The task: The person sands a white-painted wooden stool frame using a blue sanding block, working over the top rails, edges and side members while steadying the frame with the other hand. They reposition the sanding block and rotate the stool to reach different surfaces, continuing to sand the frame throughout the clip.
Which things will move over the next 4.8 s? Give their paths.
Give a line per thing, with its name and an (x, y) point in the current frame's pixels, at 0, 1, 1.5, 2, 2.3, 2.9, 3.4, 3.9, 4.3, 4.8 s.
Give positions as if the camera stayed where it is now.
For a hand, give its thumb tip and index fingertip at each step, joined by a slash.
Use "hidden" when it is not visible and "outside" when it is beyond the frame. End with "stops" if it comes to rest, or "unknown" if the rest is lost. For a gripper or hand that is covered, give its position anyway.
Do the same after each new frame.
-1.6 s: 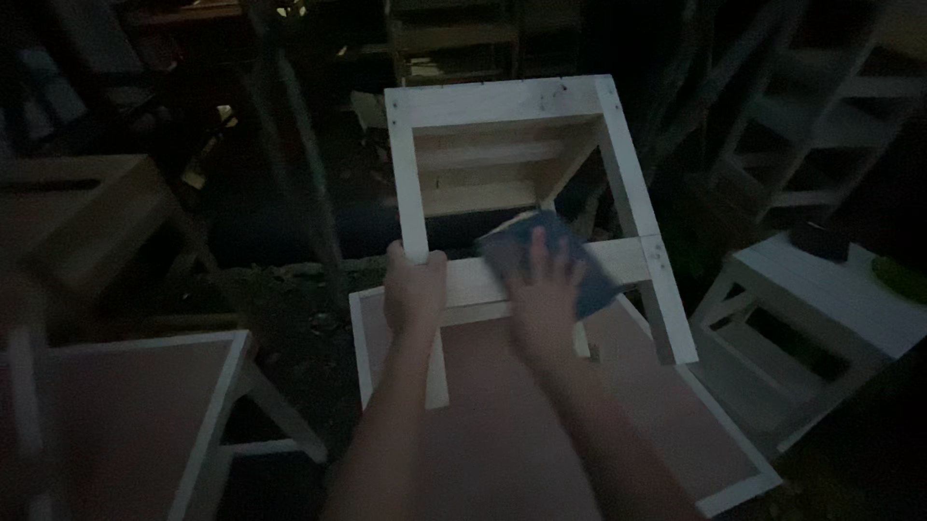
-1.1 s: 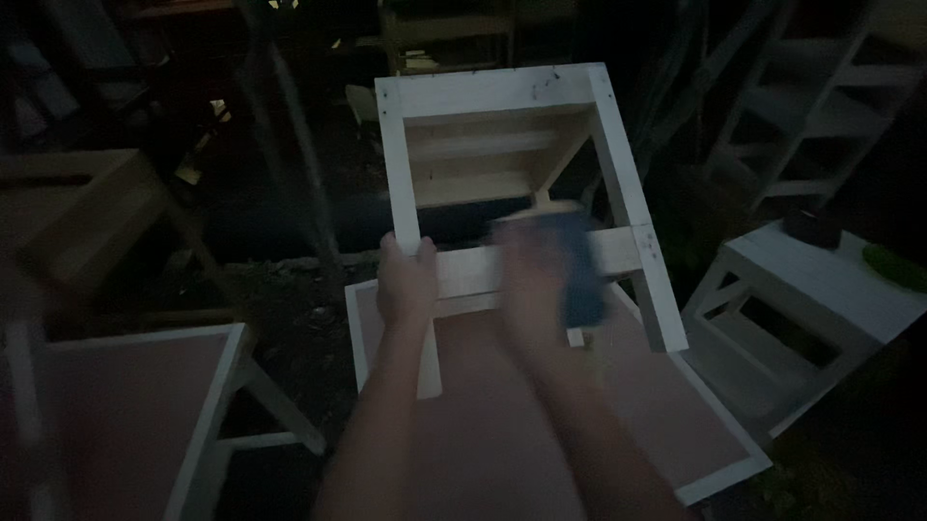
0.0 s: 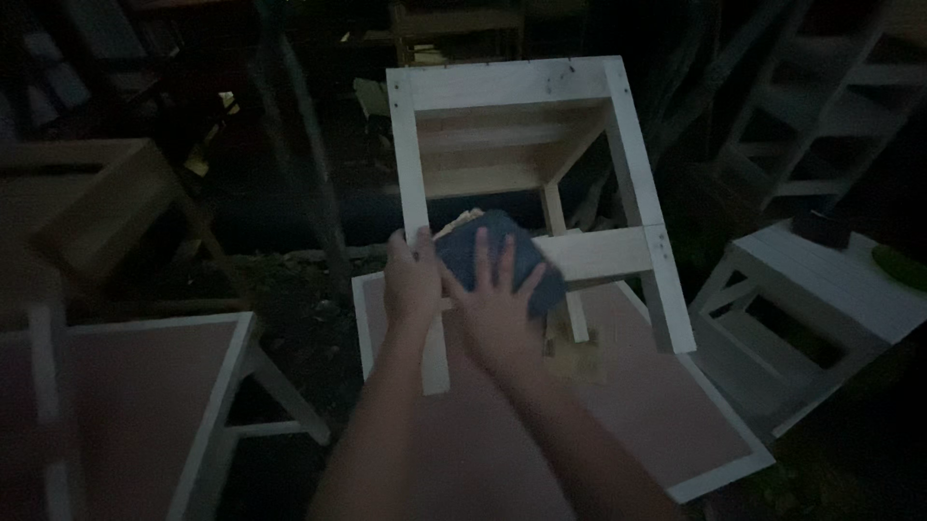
blue sanding block: (498, 263) (507, 267) (510, 264) (516, 266) (546, 254) (587, 253) (595, 257) (619, 259) (609, 259) (610, 260)
left hand: (425, 232)/(406, 234) (422, 227)/(411, 236) (429, 228)/(413, 235) (436, 238)/(411, 237) stops
right hand: (471, 316)/(441, 261) (486, 316)/(461, 253) (495, 315)/(480, 268) (493, 312)/(466, 252) (507, 313)/(496, 230) (554, 302)/(531, 234) (565, 284)/(567, 219) (573, 283)/(581, 213) (561, 279)/(564, 220) (561, 295)/(575, 224)

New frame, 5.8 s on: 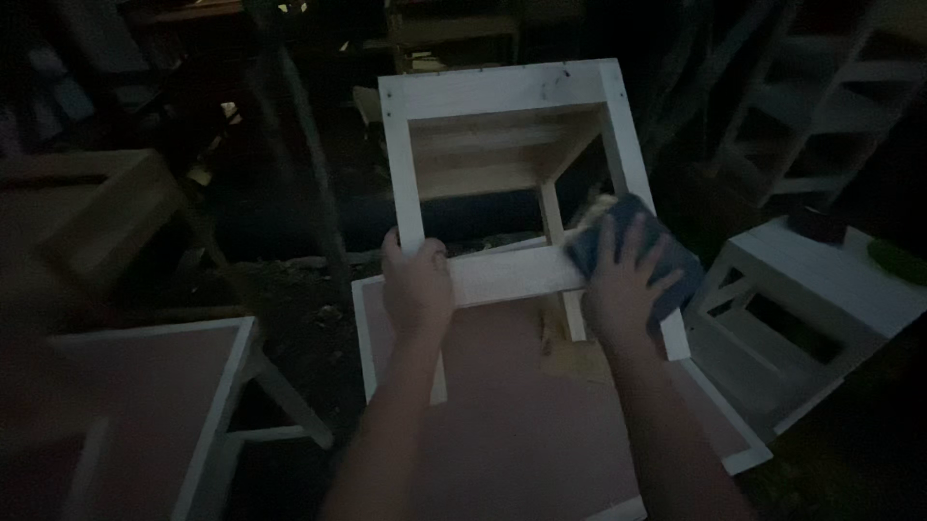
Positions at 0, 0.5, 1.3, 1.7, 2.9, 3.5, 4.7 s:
blue sanding block: (633, 258) (626, 265) (594, 274) (586, 269) (638, 284) (550, 296) (569, 274)
left hand: (440, 253)/(439, 252) (440, 250)/(450, 259) (464, 254)/(454, 255) (479, 251)/(469, 262) (473, 263)/(470, 266) (487, 259)/(480, 264) (474, 263)/(466, 262)
right hand: (583, 282)/(606, 212) (579, 272)/(606, 217) (542, 284)/(561, 277) (541, 315)/(542, 245) (547, 305)/(585, 248) (533, 281)/(561, 243) (521, 309)/(537, 250)

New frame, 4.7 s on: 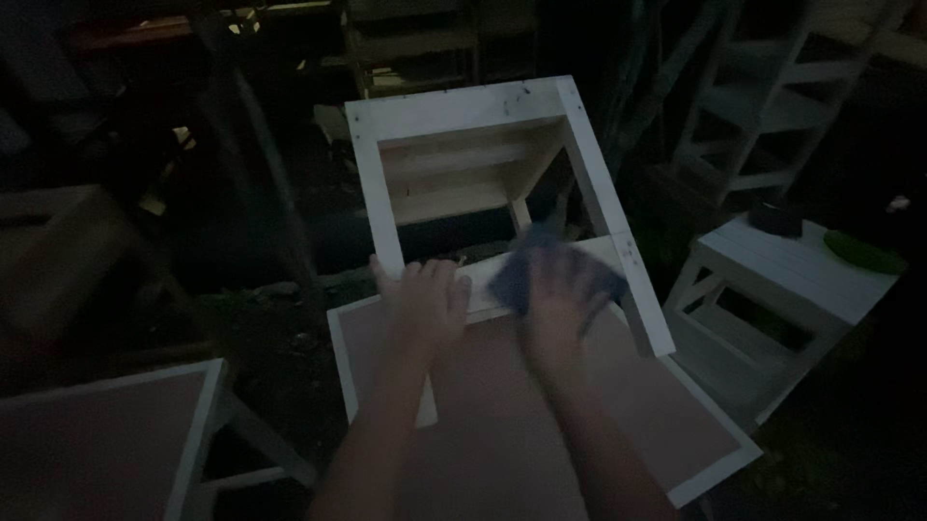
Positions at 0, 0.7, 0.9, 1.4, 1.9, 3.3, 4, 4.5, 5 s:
white wooden stool: (491, 219) (486, 222) (484, 224) (477, 226) (475, 229) (448, 241) (440, 246) (436, 249) (433, 253)
blue sanding block: (556, 281) (523, 287) (527, 282) (496, 290) (527, 278) (511, 280) (503, 276) (464, 302) (489, 283)
left hand: (459, 277)/(451, 276) (457, 283)/(447, 277) (456, 280)/(445, 275) (451, 280)/(440, 278) (444, 281)/(436, 285) (426, 287)/(420, 295) (414, 289)/(409, 293) (411, 288)/(406, 298) (408, 291)/(402, 300)
right hand: (510, 321)/(522, 258) (487, 320)/(504, 260) (496, 297)/(513, 245) (485, 323)/(478, 263) (500, 343)/(505, 256) (484, 319)/(490, 264) (464, 297)/(496, 260) (468, 329)/(464, 276) (474, 331)/(477, 275)

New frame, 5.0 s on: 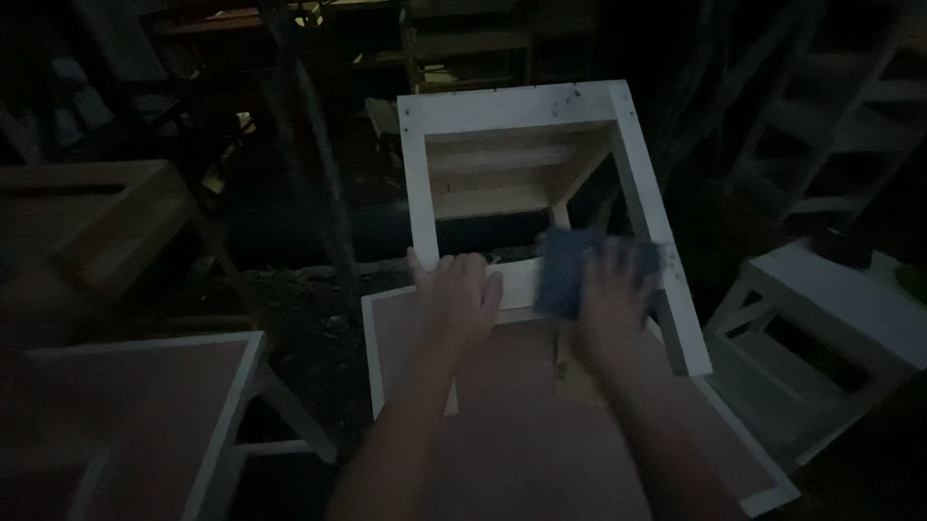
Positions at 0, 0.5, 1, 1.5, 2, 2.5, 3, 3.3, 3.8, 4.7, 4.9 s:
white wooden stool: (536, 221) (519, 227) (516, 230) (509, 229) (499, 235) (495, 234) (494, 236) (498, 233) (491, 236) (491, 236) (499, 233)
blue sanding block: (597, 276) (575, 283) (550, 288) (575, 278) (516, 310) (551, 296) (592, 287) (532, 296) (587, 285) (585, 287) (521, 312)
left hand: (494, 274)/(482, 287) (482, 273)/(471, 284) (476, 271)/(467, 284) (470, 274)/(463, 283) (462, 277)/(457, 286) (457, 278)/(452, 290) (461, 279)/(456, 286) (461, 280)/(456, 286) (457, 279)/(451, 288) (458, 281)/(449, 289) (465, 279)/(458, 286)
right hand: (568, 340)/(580, 263) (545, 322)/(554, 257) (535, 331)/(523, 266) (528, 335)/(540, 262) (506, 317)/(520, 268) (525, 305)/(530, 257) (538, 295)/(555, 255) (506, 280)/(529, 250) (532, 278)/(576, 255) (536, 297)/(558, 256) (501, 322)/(501, 273)

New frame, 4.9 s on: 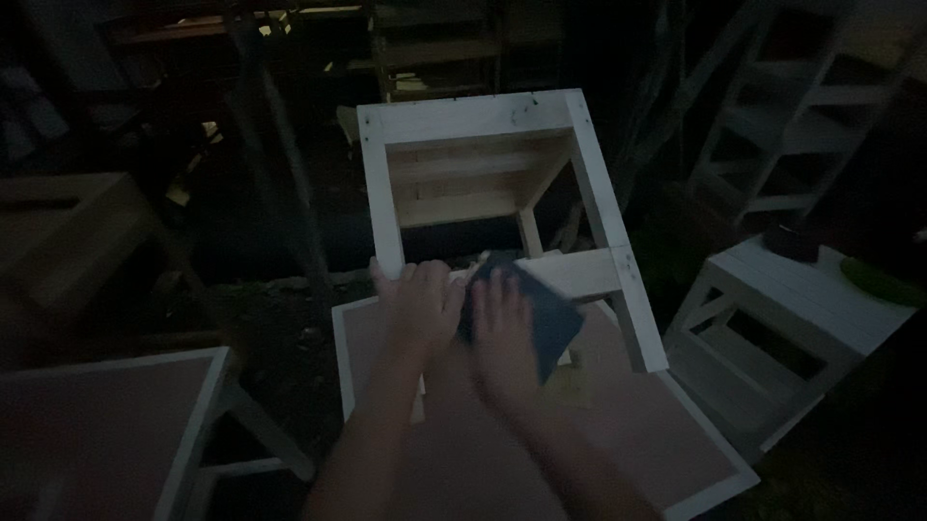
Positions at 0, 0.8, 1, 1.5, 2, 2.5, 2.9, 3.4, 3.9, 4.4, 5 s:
white wooden stool: (494, 226) (516, 211) (503, 218) (554, 183) (621, 145) (668, 124) (695, 110) (841, 30) (798, 92) (698, 144) outside
blue sanding block: (519, 314) (588, 291) (639, 297) (771, 335) (832, 280) (656, 269) (676, 253) outside (873, 259) (774, 254) outside
left hand: (457, 278)/(449, 287) (475, 270)/(465, 284) (466, 275)/(456, 288) (494, 248)/(479, 266) (562, 220)/(538, 245) (600, 207)/(561, 237) (612, 201)/(581, 241) (727, 158)/(652, 199) (563, 108)/(466, 152) (482, 163)/(473, 219) outside/(727, 105)
right hand: (497, 327)/(495, 271) (553, 317)/(562, 245) (609, 324)/(625, 260) (708, 348)/(724, 274) (706, 306)/(752, 227) (626, 320)/(588, 234) (686, 305)/(623, 199) (833, 278)/(868, 131) (879, 348)/(842, 183) (759, 262)/(721, 210) outside

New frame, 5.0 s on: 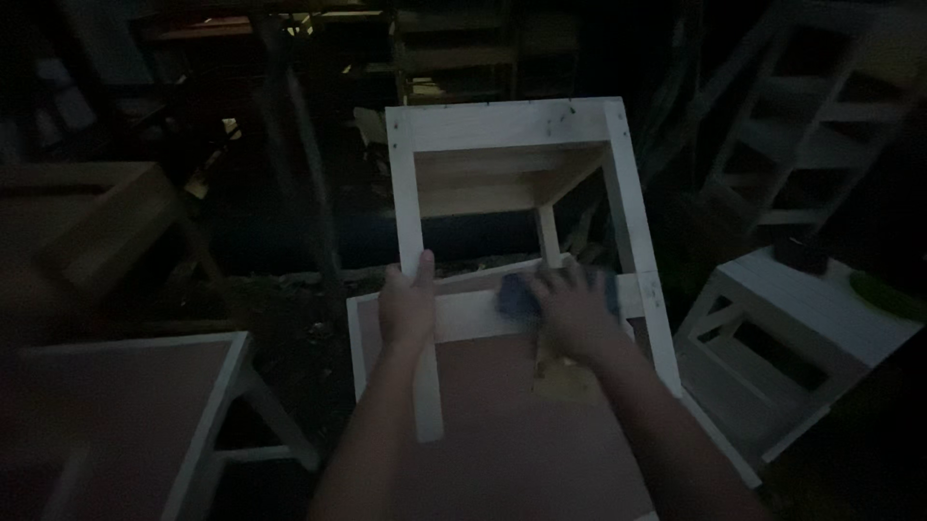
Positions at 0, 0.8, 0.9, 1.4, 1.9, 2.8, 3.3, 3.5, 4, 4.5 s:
white wooden stool: (524, 240) (524, 241) (520, 245) (521, 240) (517, 249) (494, 256) (484, 255) (482, 258) (475, 262) (467, 259)
blue sanding block: (558, 297) (503, 312) (494, 314) (491, 305) (490, 310) (478, 311) (465, 305) (471, 311) (472, 310) (484, 301)
left hand: (421, 257)/(412, 272) (407, 253)/(409, 270) (403, 257)/(407, 270) (406, 255)/(415, 276) (406, 263)/(413, 281) (395, 266)/(403, 280) (393, 265)/(403, 282) (391, 268)/(395, 279) (387, 271)/(391, 280) (393, 275)/(392, 288)
right hand: (544, 330)/(527, 277) (488, 325)/(447, 286) (481, 329)/(440, 289) (481, 327)/(445, 288) (477, 325)/(448, 292) (453, 325)/(430, 291) (436, 324)/(418, 291) (438, 332)/(421, 296) (460, 325)/(434, 291) (482, 336)/(449, 292)

